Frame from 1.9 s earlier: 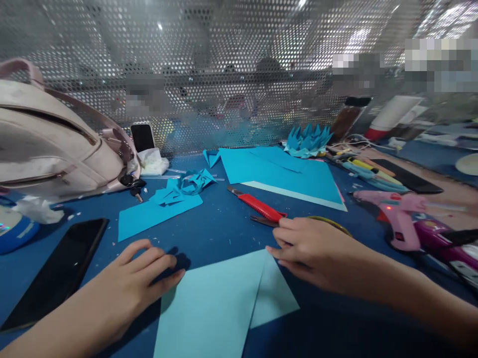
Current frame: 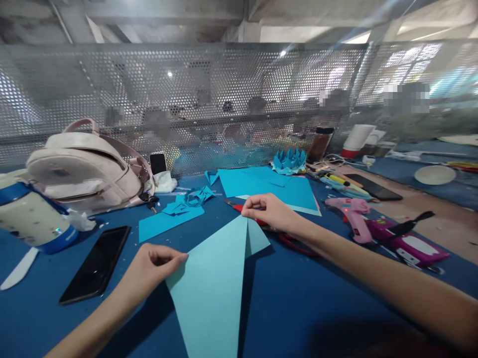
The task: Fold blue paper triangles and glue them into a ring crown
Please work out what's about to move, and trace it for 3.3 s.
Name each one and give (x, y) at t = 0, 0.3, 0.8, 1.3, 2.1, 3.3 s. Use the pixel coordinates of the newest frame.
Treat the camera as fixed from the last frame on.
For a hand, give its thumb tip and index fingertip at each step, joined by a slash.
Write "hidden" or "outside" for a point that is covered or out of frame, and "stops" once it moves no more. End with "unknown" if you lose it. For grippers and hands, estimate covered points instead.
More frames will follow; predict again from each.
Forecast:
light blue folded paper sheet: (214, 276) (215, 279) (216, 277) (209, 260) (212, 259) (217, 277)
left hand: (190, 255)/(187, 271) (174, 264)/(174, 277) (179, 267)/(187, 235) (183, 250)/(192, 261) (185, 256)/(183, 257) (184, 261)/(188, 266)
right hand: (237, 212)/(244, 217) (240, 214)/(247, 218) (242, 218)/(247, 221) (252, 246)/(237, 237) (238, 241)/(239, 240) (242, 241)/(241, 250)

